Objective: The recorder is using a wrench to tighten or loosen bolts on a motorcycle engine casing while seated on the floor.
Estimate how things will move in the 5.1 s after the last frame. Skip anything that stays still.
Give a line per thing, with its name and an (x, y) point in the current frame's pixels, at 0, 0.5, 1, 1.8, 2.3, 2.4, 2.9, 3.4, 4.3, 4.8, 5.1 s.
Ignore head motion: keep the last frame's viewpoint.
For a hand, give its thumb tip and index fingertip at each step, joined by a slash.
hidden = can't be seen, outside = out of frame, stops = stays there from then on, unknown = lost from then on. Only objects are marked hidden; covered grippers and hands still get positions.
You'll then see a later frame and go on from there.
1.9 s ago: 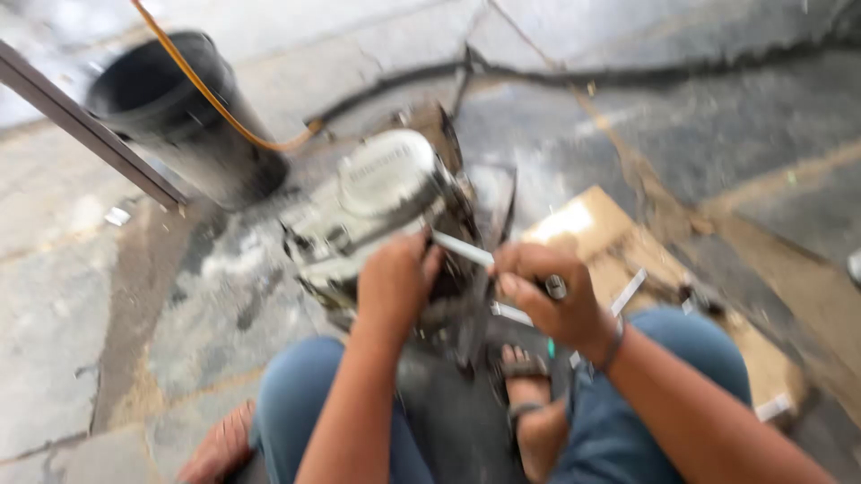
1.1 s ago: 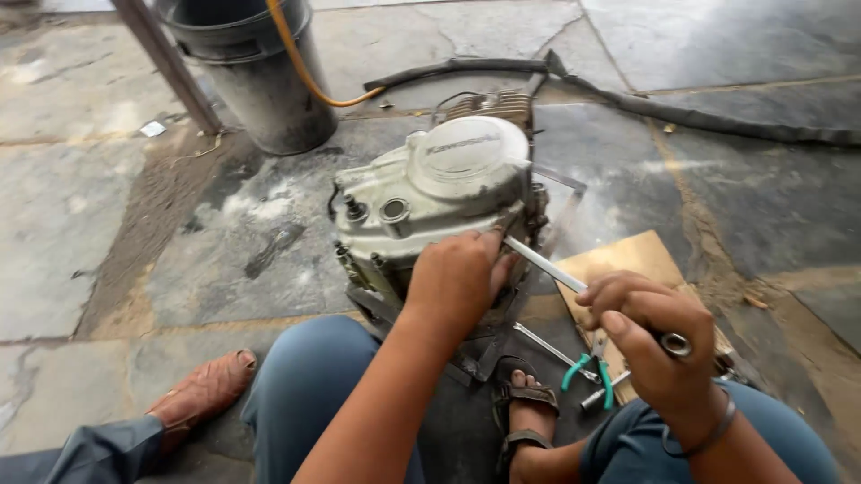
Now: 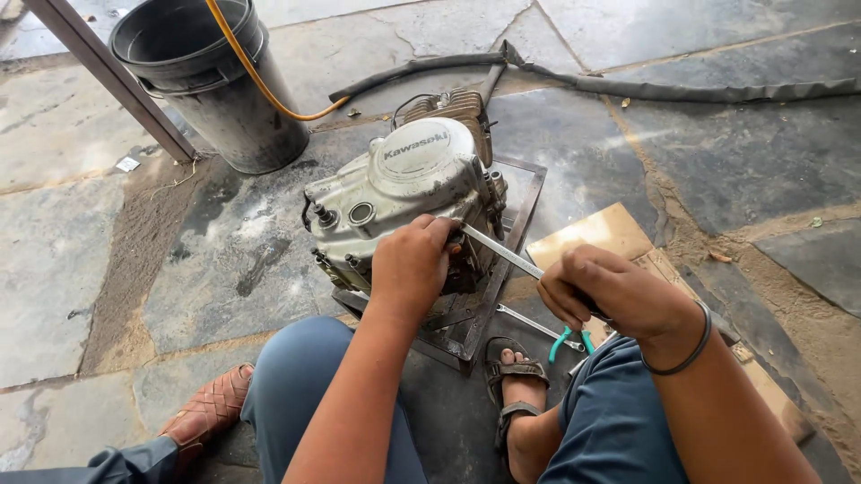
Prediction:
silver ring wrench: (535, 273) (515, 281) (508, 287) (511, 279) (528, 258) (525, 261) (557, 222) (550, 214) stops
right hand: (584, 246)/(593, 314) (527, 294)/(565, 334) (547, 263)/(534, 304) (488, 271)/(485, 243) (534, 236)/(509, 257) (537, 242)/(512, 262) (581, 188)/(567, 214) (573, 171)/(558, 208) (575, 173)/(550, 214) (553, 182)/(548, 213) (548, 185)/(542, 211)

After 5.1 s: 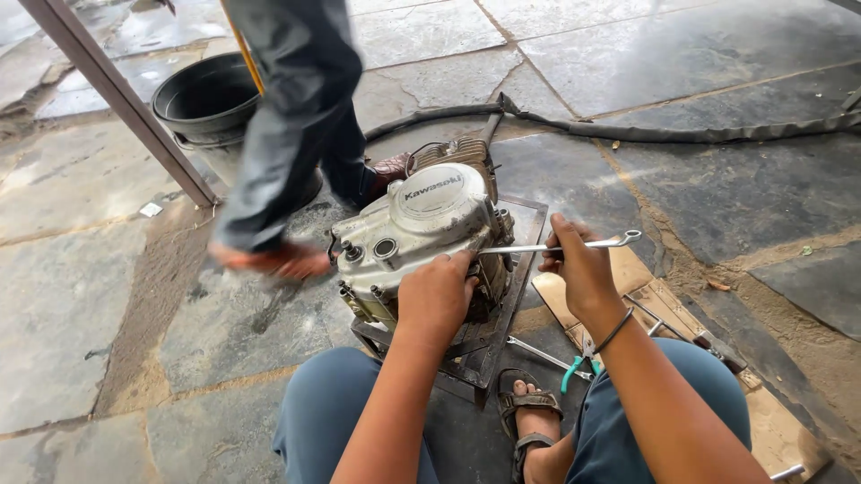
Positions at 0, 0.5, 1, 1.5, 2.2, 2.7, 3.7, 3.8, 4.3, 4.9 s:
silver ring wrench: (556, 247) (555, 261) (558, 268) (550, 276) (546, 273) (531, 272) (533, 276) (532, 277) (537, 274) (547, 275)
left hand: (474, 281)/(469, 257) (476, 287)/(469, 256) (507, 301)/(495, 248) (516, 285)/(492, 260) (512, 280)/(489, 260) (570, 305)/(551, 273) (564, 309)/(543, 284) (564, 311)/(545, 282) (563, 311)/(552, 273) (418, 286)/(402, 268)
right hand: (559, 218)/(554, 241) (539, 235)/(526, 254) (512, 261)/(507, 242) (556, 273)/(552, 228) (612, 229)/(570, 270) (655, 212)/(559, 197) (708, 218)/(590, 197) (725, 216)/(612, 181) (669, 221)/(592, 214) (561, 251)/(579, 249)

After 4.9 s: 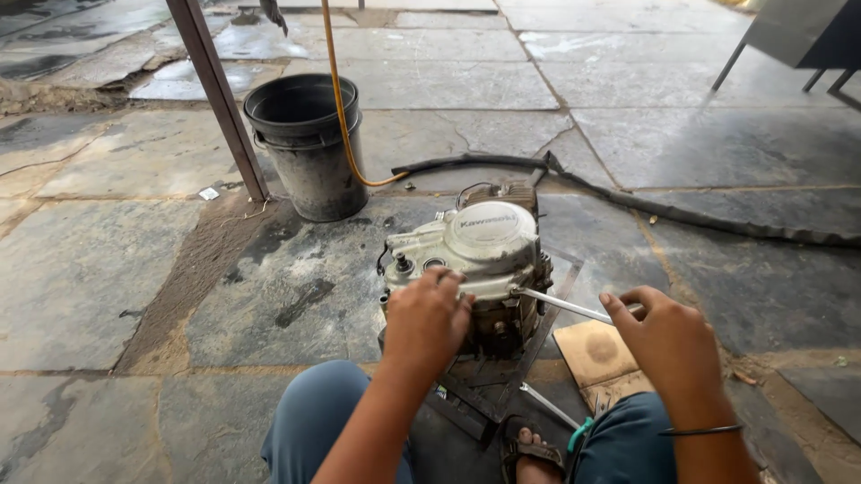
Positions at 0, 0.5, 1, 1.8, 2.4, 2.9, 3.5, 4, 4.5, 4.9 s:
silver ring wrench: (592, 313) (603, 328) (546, 277) (532, 340) (533, 335) (572, 313) (474, 363) (424, 285) (561, 288) (547, 305)
left hand: (471, 299)/(457, 281) (464, 295)/(443, 279) (459, 303)/(449, 277) (469, 309)/(473, 285) (465, 291)/(466, 267) (451, 273)/(444, 255) (425, 270)/(418, 260) (409, 309)/(390, 293) (421, 285)/(403, 264) (455, 300)/(437, 273)
right hand: (611, 293)/(626, 295) (538, 299)/(556, 304) (496, 288)/(481, 275) (481, 320)/(491, 299) (489, 311)/(484, 297) (509, 290)/(526, 296) (466, 301)/(464, 312) (471, 234)/(446, 232) (484, 282)/(501, 297) (483, 287)/(501, 304)

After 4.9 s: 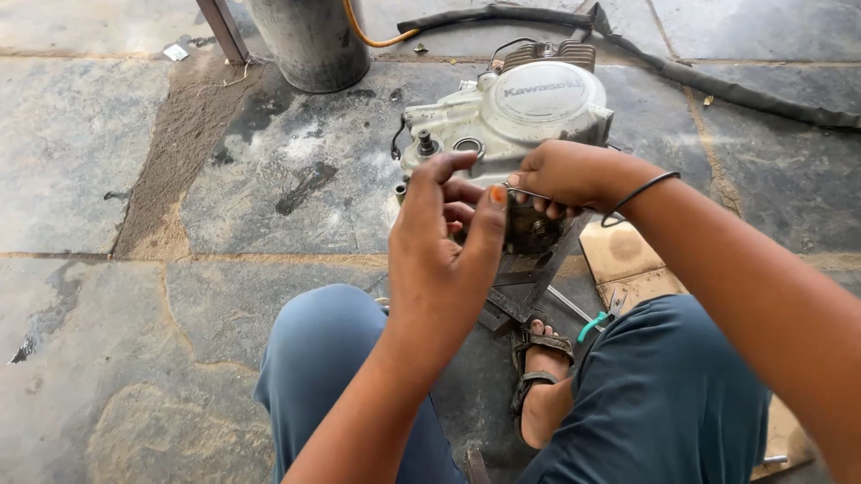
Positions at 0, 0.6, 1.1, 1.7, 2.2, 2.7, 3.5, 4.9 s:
silver ring wrench: (585, 206) (540, 276) (596, 200) (612, 184) (561, 256) (433, 231) (596, 194) (590, 251)
left hand: (493, 195)/(469, 157) (441, 177)/(421, 152) (489, 181)/(479, 181) (486, 193)/(492, 172) (482, 203)/(496, 174) (492, 241)/(494, 239) (477, 167)/(478, 161) (501, 192)/(484, 190)
right hand: (510, 182)/(528, 203) (475, 249)/(480, 236) (517, 198)/(516, 180) (536, 187)/(523, 176) (554, 266)/(556, 240) (456, 263)/(449, 254) (554, 159)/(541, 190) (572, 210)/(570, 231)

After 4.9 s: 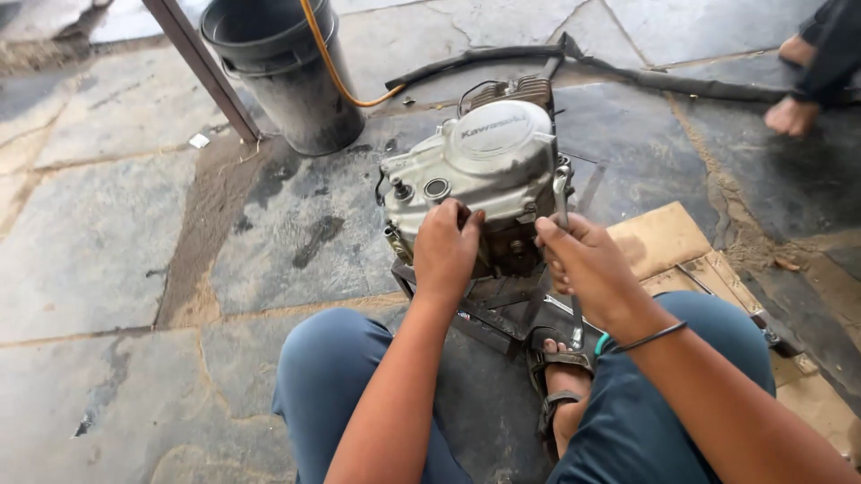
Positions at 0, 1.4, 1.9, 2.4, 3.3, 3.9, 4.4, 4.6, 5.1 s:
silver ring wrench: (568, 255) (546, 218) (517, 224) (506, 231) (515, 229) (513, 227) (514, 225) (520, 227) (520, 229)
left hand: (481, 211)/(466, 211) (498, 213)/(465, 205) (449, 206)/(441, 173) (427, 198)/(416, 190) (445, 205)/(470, 220) (435, 205)/(461, 219) (433, 207)/(456, 212) (437, 205)/(460, 216) (435, 204)/(453, 213)
right hand: (544, 219)/(546, 239) (524, 183)/(521, 200) (491, 208)/(491, 193) (475, 224)/(475, 199) (479, 220)/(486, 214) (479, 212)/(487, 212) (472, 225)/(484, 204) (487, 217)/(490, 214) (479, 223)/(490, 212)

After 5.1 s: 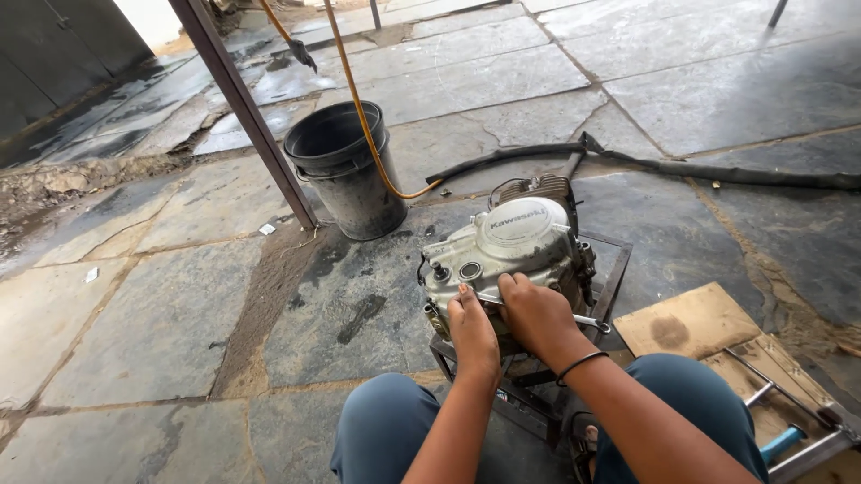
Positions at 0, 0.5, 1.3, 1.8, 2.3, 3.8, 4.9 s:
silver ring wrench: (538, 309) (542, 310) (540, 313) (537, 314) (533, 317) (539, 318) (585, 317)
left hand: (461, 287)/(478, 295) (463, 286)/(474, 292) (463, 289)/(470, 295) (466, 290)/(469, 295) (469, 289)/(471, 296) (479, 292)/(480, 300) (466, 284)/(472, 285)
right hand: (501, 304)/(510, 294) (512, 302)/(513, 294) (508, 305)/(509, 298) (491, 309)/(494, 278) (502, 310)/(496, 301) (507, 308)/(509, 300) (545, 296)/(548, 298)

